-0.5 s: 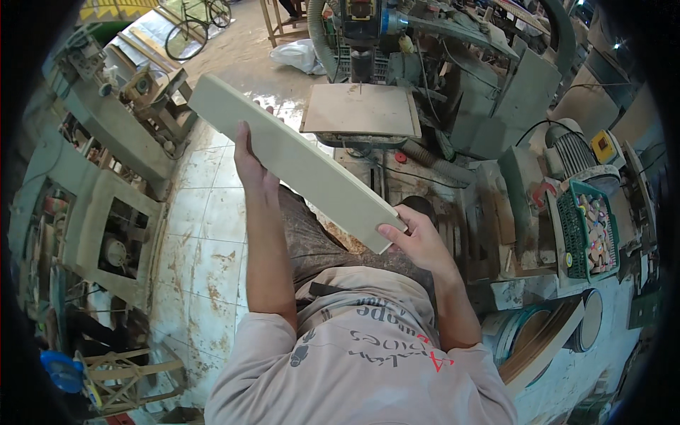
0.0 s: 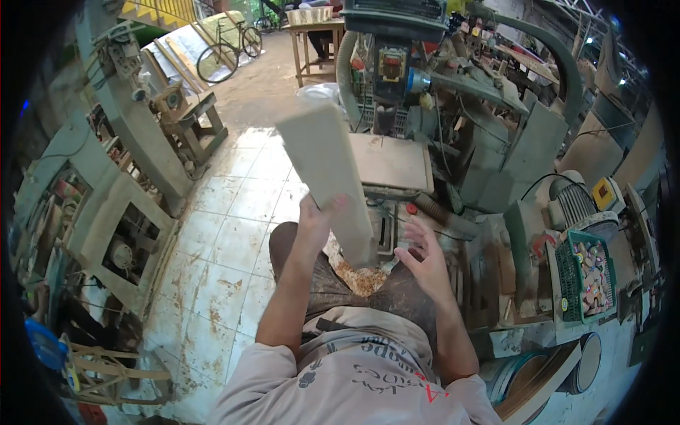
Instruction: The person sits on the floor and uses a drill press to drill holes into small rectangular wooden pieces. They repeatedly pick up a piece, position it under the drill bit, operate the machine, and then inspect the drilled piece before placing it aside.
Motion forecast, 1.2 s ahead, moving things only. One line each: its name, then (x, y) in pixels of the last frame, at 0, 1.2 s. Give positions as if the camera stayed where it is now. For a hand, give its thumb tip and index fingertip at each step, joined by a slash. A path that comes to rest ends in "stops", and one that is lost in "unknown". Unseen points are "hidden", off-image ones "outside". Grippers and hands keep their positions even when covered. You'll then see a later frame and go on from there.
long wooden board with drilling template: (333, 181) (369, 250)
left hand: (339, 195)/(340, 186) (367, 233)/(371, 219)
right hand: (397, 252)/(412, 218) (368, 303)/(358, 288)

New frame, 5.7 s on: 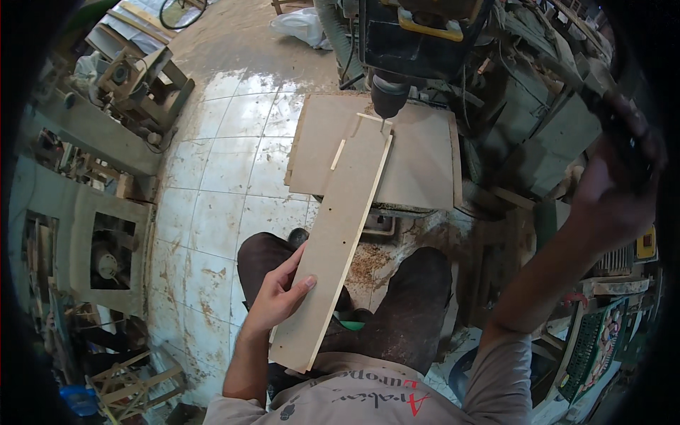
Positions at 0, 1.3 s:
black drill press feed lever: (606, 119) outside
left hand: (314, 281)/(310, 244) (334, 267)/(330, 243)

